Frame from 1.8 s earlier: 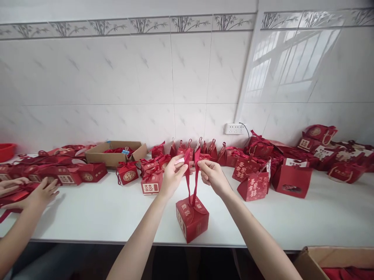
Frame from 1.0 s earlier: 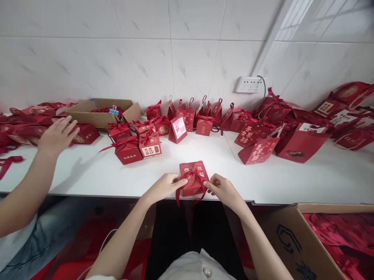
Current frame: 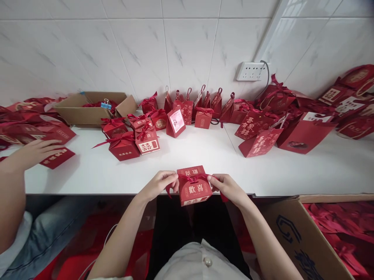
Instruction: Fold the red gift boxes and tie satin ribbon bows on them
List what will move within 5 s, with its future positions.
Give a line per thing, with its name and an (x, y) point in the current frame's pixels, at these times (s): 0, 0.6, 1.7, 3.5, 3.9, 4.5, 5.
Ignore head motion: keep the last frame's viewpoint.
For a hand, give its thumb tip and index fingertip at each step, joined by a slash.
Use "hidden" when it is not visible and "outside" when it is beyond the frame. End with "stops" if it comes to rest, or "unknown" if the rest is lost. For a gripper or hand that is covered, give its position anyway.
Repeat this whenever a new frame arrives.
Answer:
red gift box with gold characters and satin ribbon: (194, 186) (192, 185) (196, 166) stops
dark red gift box with bow and small gold text: (123, 146) (123, 146) (123, 149) (314, 178) (368, 163) outside outside
red gift box with cream double-happiness label: (147, 140) (147, 140) (151, 140) hidden (143, 126) stops
left hand: (179, 175)/(171, 187) (173, 182)/(163, 193) (129, 157)/(123, 145) (287, 189)/(266, 154) (248, 191)/(255, 177) (257, 188)/(257, 181) (269, 207)/(268, 199)
right hand: (206, 175)/(212, 186) (212, 173)/(216, 185) (152, 150)/(141, 125) (332, 215)/(321, 149) (346, 163)/outside unknown

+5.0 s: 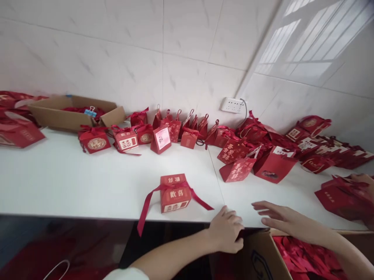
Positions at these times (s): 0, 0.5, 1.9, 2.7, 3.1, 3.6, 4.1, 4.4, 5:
red gift box with gold characters and satin ribbon: (175, 193) (175, 197) (182, 206) (183, 208) (184, 206) (184, 207) stops
left hand: (245, 245)/(244, 234) (160, 185)/(159, 190) (168, 196)/(161, 207) (175, 204)/(176, 203) (175, 200)/(176, 201) (179, 195)/(177, 200) (174, 191)/(167, 198) (179, 192)/(178, 199) (192, 193)/(192, 198)
right hand: (261, 219)/(251, 209) (187, 181)/(186, 186) (197, 202)/(201, 213) (189, 197)/(186, 201) (191, 196)/(184, 198) (189, 197)/(184, 195) (188, 197)/(189, 192) (189, 195)/(187, 194) (189, 194)/(184, 196)

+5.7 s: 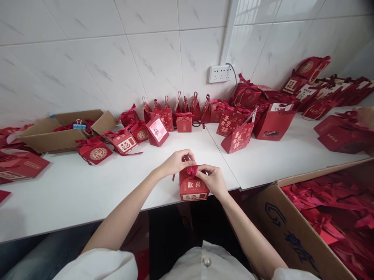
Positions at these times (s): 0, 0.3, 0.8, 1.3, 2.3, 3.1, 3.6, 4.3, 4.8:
left hand: (197, 163)/(193, 163) (194, 159)/(189, 159) (200, 161)/(194, 160) (197, 163)/(194, 163) (190, 169)/(192, 171) (191, 173)/(190, 179) (189, 173)/(188, 175) stops

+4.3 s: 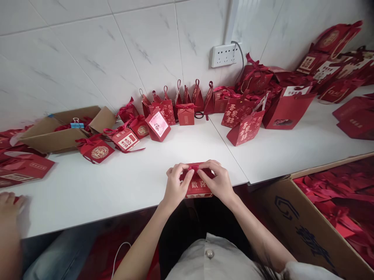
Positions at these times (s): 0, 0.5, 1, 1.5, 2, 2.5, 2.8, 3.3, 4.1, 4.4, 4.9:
left hand: (191, 170)/(191, 172) (194, 170)/(193, 172) (193, 169)/(192, 173) (193, 168)/(192, 173) (192, 168)/(190, 172) (191, 170)/(187, 173) (191, 172)/(187, 175) (185, 179)/(186, 181) (191, 183)/(189, 184) (187, 179)/(186, 188) (185, 179)/(183, 189)
right hand: (199, 169)/(197, 171) (199, 169)/(197, 170) (200, 168)/(199, 170) (200, 167)/(197, 171) (200, 167)/(196, 172) (202, 177)/(201, 175) (202, 174)/(200, 175) (219, 174)/(209, 177) (204, 181)/(213, 180) (208, 174)/(213, 183) (213, 170)/(221, 179)

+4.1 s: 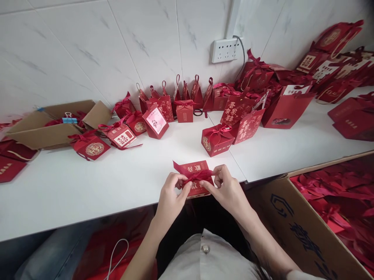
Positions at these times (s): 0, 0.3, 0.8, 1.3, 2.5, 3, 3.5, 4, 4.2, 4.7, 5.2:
left hand: (189, 182)/(187, 182) (186, 177)/(185, 186) (183, 178)/(181, 187) (184, 178)/(183, 186) (183, 178)/(180, 186) (182, 176)/(179, 186) (181, 176)/(179, 185) (181, 175)/(179, 184) (182, 176)/(180, 185) (183, 181)/(186, 183) (183, 181)/(191, 177)
right hand: (202, 180)/(212, 179) (207, 173)/(212, 181) (212, 169)/(219, 178) (191, 165)/(194, 167) (205, 178)/(219, 191) (205, 186)/(220, 196) (212, 180)/(220, 191) (217, 174)/(226, 186) (219, 162)/(224, 172) (185, 172)/(181, 169) (181, 166)/(180, 170)

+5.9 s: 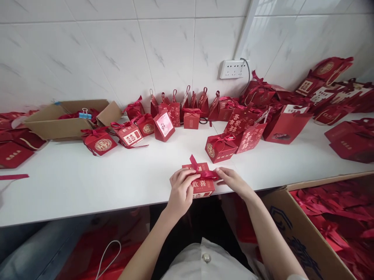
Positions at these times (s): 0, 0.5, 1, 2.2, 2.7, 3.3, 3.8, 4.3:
red gift box with gold characters and satin ribbon: (200, 180) (199, 182) (200, 181) (200, 181) (189, 170) (194, 177) (197, 171) (191, 179)
left hand: (188, 183)/(200, 176) (187, 184)/(201, 177) (187, 183)/(199, 175) (186, 178)/(182, 188) (189, 191)/(185, 181) (170, 173)/(165, 168) (186, 173)/(188, 160) (176, 172)/(174, 170)
right hand: (214, 169)/(214, 175) (200, 155)/(202, 156) (215, 157)/(213, 154) (213, 171)/(219, 180) unknown

